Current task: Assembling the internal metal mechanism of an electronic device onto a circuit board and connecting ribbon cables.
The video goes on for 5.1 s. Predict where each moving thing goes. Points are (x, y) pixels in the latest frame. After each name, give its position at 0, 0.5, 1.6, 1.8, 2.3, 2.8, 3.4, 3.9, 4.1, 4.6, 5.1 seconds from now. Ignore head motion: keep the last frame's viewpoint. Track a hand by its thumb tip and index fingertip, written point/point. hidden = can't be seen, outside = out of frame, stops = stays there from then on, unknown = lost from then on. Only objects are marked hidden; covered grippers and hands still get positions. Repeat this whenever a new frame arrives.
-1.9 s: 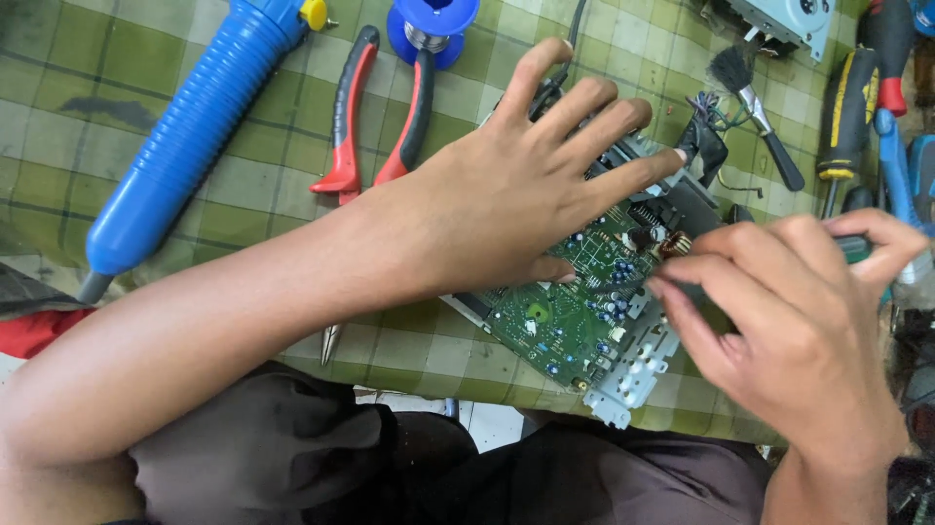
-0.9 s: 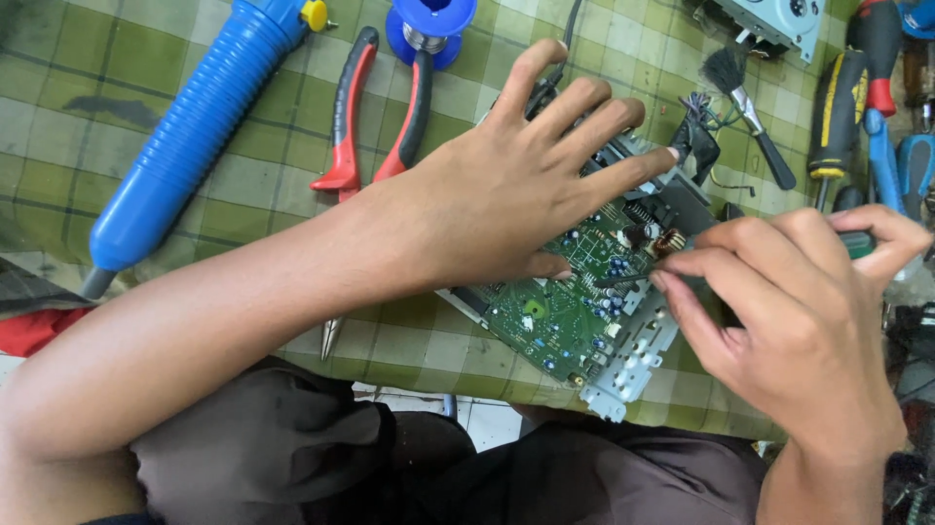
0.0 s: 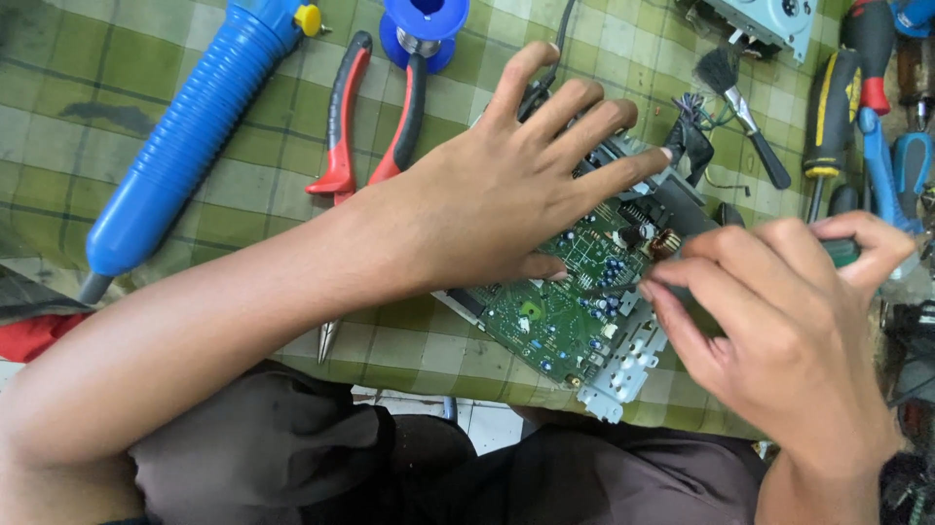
green-handled screwdriver: (726, 271) (727, 271) (778, 303) (786, 308) stops
metal chassis with green circuit board: (577, 270) (578, 268) (567, 283) (581, 277) (653, 316) (618, 284) (597, 282) (615, 276) (615, 276) (596, 266) (600, 302)
metal cassette mechanism with ribbon cable: (763, 17) (763, 17) (763, 17) (763, 17) (763, 17) (763, 17) (763, 17) (763, 17) outside outside outside
left hand: (552, 271)/(660, 144) (554, 269)/(662, 144) (597, 162)/(627, 107) (584, 160)/(604, 102) (543, 271)/(585, 204) (565, 305)/(488, 255) (513, 174)/(580, 67) (620, 189)/(666, 87) (584, 181)/(653, 79) (560, 180)/(629, 57) (590, 204)/(668, 108)
right hand: (644, 277)/(668, 279) (645, 273)/(669, 284) (669, 349)/(730, 390) (722, 310)/(733, 320) (811, 333)/(867, 256) (764, 270)/(785, 187) (733, 303)/(780, 167) outside outside unknown

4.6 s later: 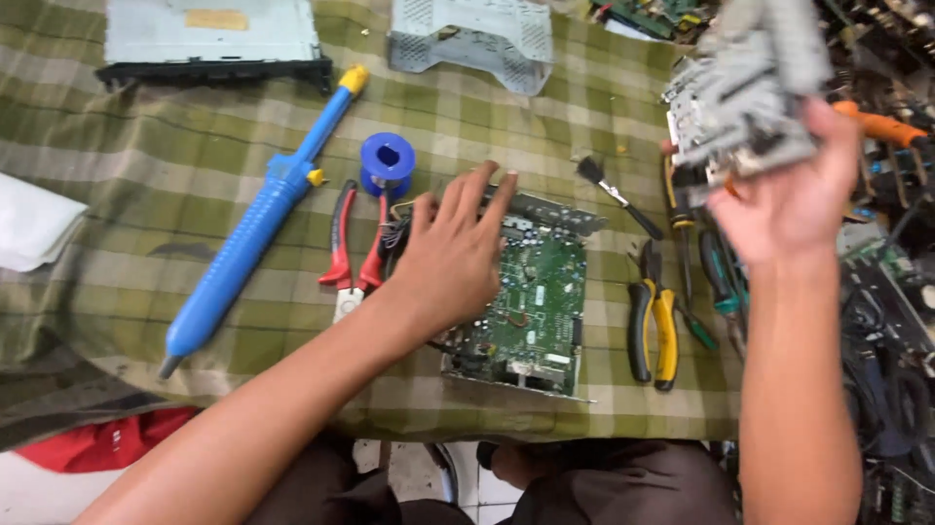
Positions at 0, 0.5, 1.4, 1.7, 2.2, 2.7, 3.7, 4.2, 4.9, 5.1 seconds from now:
metal chassis with green circuit board: (523, 298) (530, 321) (512, 336) (508, 338) (511, 342) (530, 339) (531, 330) stops
metal cassette mechanism with ribbon cable: (745, 95) (783, 242) (572, 361) (568, 358) (659, 370) (731, 269) (689, 267) (648, 281) (569, 255) (544, 255)
left hand: (487, 245)/(512, 171) (508, 256)/(539, 195) (530, 256)/(544, 211) (524, 252)/(538, 210) (530, 268)/(533, 210) (488, 253)/(500, 246) (592, 220)/(561, 227) (624, 369)/(562, 278) (560, 291)/(521, 280) (524, 248)/(517, 260)
right hand: (800, 98)/(735, 37) (834, 317)/(810, 206) (556, 413)/(573, 333) (549, 409)/(564, 328) (683, 438)/(670, 306) (767, 313)/(731, 264) (688, 357)/(762, 254) (613, 362)/(727, 300) (713, 356)/(739, 265) (711, 347)/(699, 265)

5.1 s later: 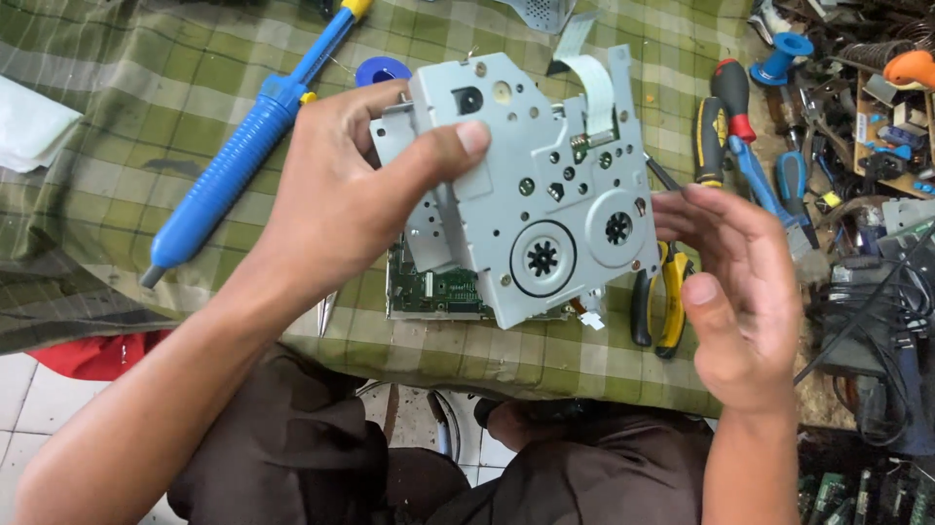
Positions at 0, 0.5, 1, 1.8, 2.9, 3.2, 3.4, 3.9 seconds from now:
metal chassis with green circuit board: (460, 270) (460, 270) (460, 270) (434, 234) (456, 231) (459, 229) (464, 232) (470, 234)
metal cassette mechanism with ribbon cable: (533, 187) (538, 148) (631, 202) (514, 235) (480, 229) stops
left hand: (472, 129)/(475, 157) (455, 90)/(361, 156) (579, 262)/(569, 247) (426, 186)/(375, 161) (432, 290)/(405, 154) (430, 303)/(412, 152) (430, 304)/(409, 145) (429, 297)/(412, 152)
right hand: (693, 279)/(697, 193) (655, 284)/(645, 183) (668, 227)/(680, 163) (539, 245)/(586, 174) (486, 281)/(534, 192) (507, 313)/(537, 183) (482, 319)/(543, 164) (492, 260)/(561, 167)

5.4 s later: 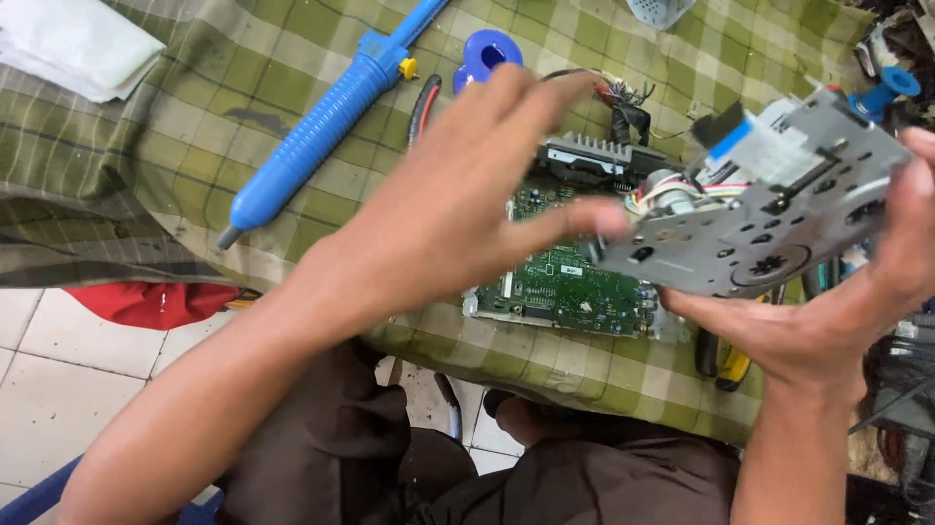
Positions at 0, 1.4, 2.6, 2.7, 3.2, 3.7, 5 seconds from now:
metal chassis with green circuit board: (573, 248) (573, 248) (573, 248) (573, 248) (573, 248) (573, 248) (556, 232)
metal cassette mechanism with ribbon cable: (760, 204) (691, 221) (724, 157) (713, 165) (715, 247) (703, 317) (594, 232)
left hand: (618, 227)/(590, 79) (646, 253)/(714, 259) (680, 178)/(651, 96) (684, 190)/(649, 119) (709, 318)/(744, 332) (687, 456)/(672, 454) (505, 234)/(516, 180)
right hand: (651, 266)/(909, 191) (789, 260)/(773, 174) (766, 231)/(812, 168) (752, 240)/(798, 163) (720, 261)/(763, 191) (669, 463)/(689, 229) (563, 335)/(587, 165)

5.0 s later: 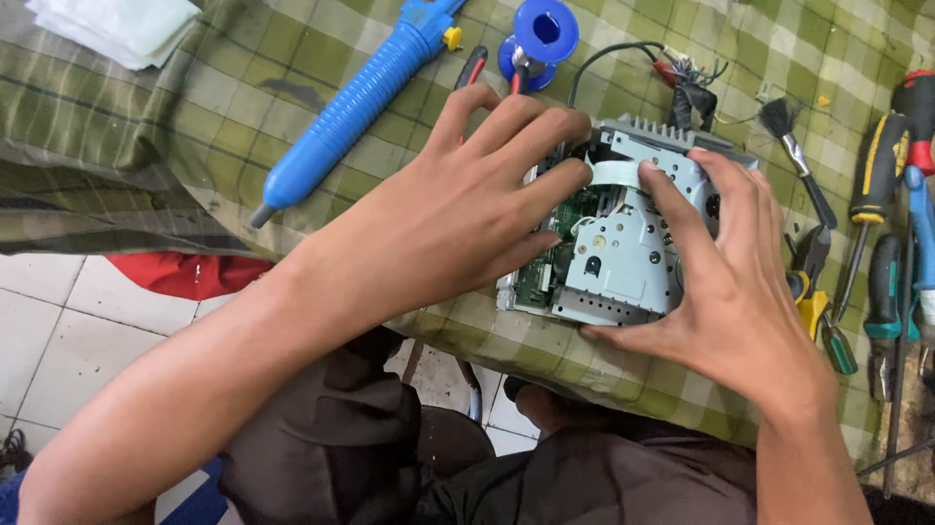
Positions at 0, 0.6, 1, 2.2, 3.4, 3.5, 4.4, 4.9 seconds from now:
metal chassis with green circuit board: (599, 230) (604, 231) (603, 230) (599, 221) (619, 265) stops
metal cassette mechanism with ribbon cable: (643, 233) (648, 239) (652, 234) (634, 226) (769, 269) (746, 288) (687, 266) (706, 234)
left hand: (546, 233)/(563, 176) (567, 240)/(572, 136) (569, 238)/(569, 137) (562, 236)/(563, 141) (722, 235)/(694, 208) (735, 218)/(695, 201) (831, 205)/(789, 167) (830, 138)/(766, 108)
right hand: (599, 339)/(643, 161) (597, 351)/(634, 181) (603, 341)/(647, 171) (584, 330)/(619, 183) outside outside/(868, 208) (750, 336)/(723, 322) (859, 280)/(863, 218)

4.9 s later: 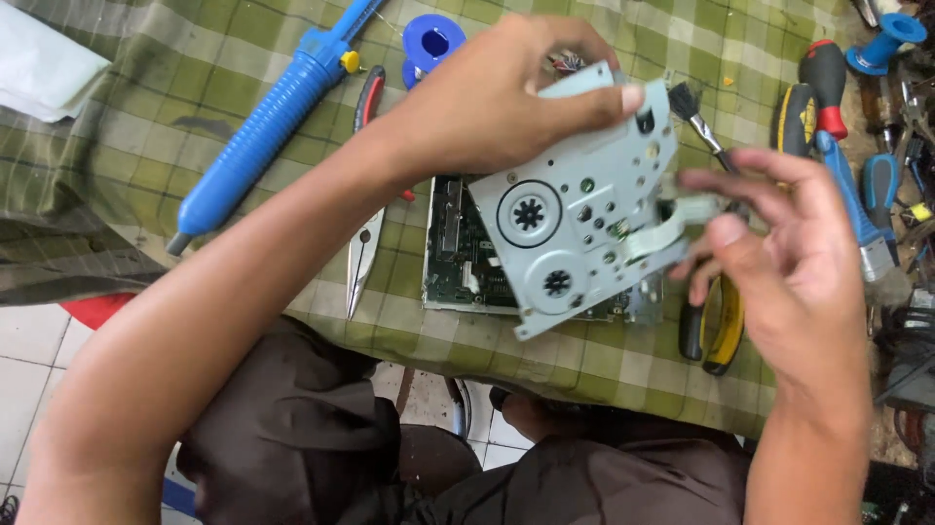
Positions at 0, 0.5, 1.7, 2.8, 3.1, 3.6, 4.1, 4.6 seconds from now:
metal chassis with green circuit board: (504, 241) (504, 241) (504, 241) (497, 207) (491, 205) (484, 211) (478, 210) (465, 207)
metal cassette mechanism with ribbon cable: (577, 201) (753, 151) (566, 219) (554, 218) (542, 219) (532, 211) stops
left hand: (641, 94)/(610, 80) (672, 98)/outside (522, 296)/(505, 164) (423, 263)/(418, 188) (422, 258)/(397, 185) (421, 259)/(397, 186) (427, 262)/(396, 170) (424, 263)/(389, 165)
right hand: (711, 225)/(721, 170) (706, 264)/(800, 195) (554, 345)/(614, 179) (540, 327)/(558, 177) (536, 332)/(540, 178) (485, 326)/(501, 213) (463, 279)/(473, 250) (452, 277)/(457, 250)

